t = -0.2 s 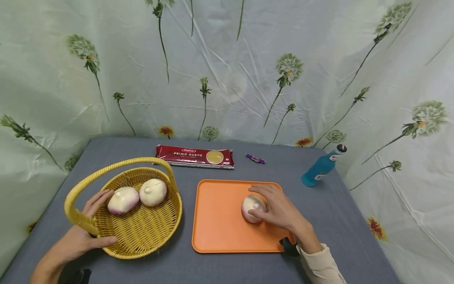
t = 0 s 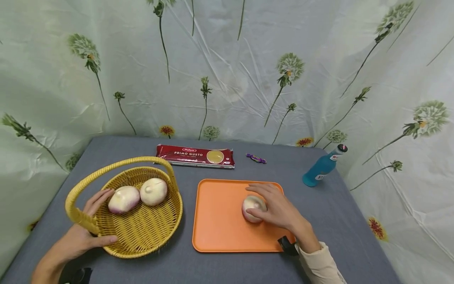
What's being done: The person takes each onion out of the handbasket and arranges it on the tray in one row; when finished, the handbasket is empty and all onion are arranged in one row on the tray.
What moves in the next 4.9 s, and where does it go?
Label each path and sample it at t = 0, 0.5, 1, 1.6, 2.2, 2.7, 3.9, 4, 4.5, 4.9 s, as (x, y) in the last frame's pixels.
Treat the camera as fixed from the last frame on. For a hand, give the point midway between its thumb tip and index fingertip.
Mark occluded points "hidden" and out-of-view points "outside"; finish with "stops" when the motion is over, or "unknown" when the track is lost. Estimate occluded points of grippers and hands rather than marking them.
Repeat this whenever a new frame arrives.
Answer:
right hand: (244, 202) (237, 203) (227, 206) (215, 208) (201, 212) (190, 216) (164, 207) (162, 206) (142, 209) (136, 203)

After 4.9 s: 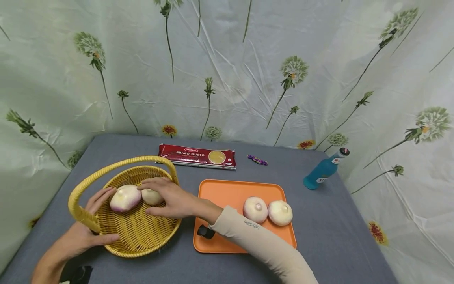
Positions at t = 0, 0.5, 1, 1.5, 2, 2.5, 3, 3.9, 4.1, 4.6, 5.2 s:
peeled white-purple onion: (154, 192) (153, 193) (152, 201) (152, 205) (152, 206) (151, 207) (151, 208) (154, 212) (155, 212) (164, 211) (179, 209)
right hand: (138, 201) (138, 199) (139, 204) (140, 206) (141, 210) (140, 211) (140, 210) (142, 214) (143, 215) (153, 215) (170, 213)

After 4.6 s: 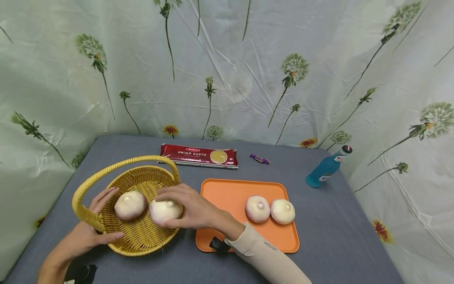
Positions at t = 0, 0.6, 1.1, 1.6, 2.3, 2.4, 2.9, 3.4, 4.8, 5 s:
peeled white-purple onion: (165, 211) (181, 208) (194, 206) (204, 205) (221, 203) (223, 203) (228, 204) (230, 204) (232, 209) (232, 208)
right hand: (155, 215) (171, 212) (184, 210) (195, 209) (212, 206) (213, 206) (219, 206) (221, 205) (223, 211) (223, 210)

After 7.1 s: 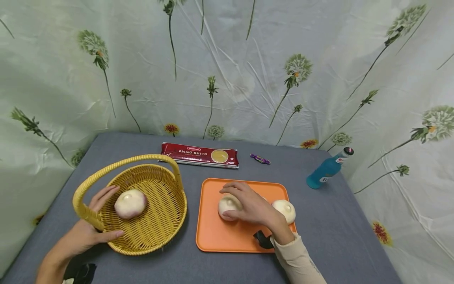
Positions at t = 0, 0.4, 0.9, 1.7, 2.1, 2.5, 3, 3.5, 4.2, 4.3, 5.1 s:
right hand: (219, 205) (208, 203) (192, 205) (151, 213) (133, 209) (121, 202) (118, 210) (119, 210) (119, 218) (119, 217) (124, 216)

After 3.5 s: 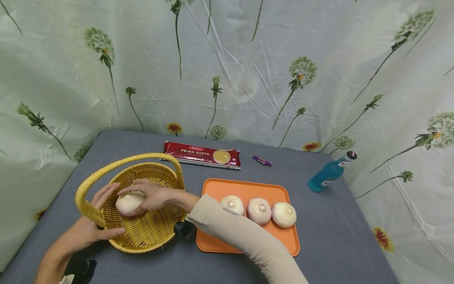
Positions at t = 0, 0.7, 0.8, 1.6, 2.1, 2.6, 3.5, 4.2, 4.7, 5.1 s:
peeled white-purple onion: (131, 203) (131, 207) (132, 207) (134, 206) (136, 210) (145, 210) (160, 212) (180, 201) (201, 197) (208, 197)
right hand: (121, 207) (121, 215) (121, 215) (126, 214) (128, 216) (137, 217) (151, 216) (174, 204) (194, 201) (201, 198)

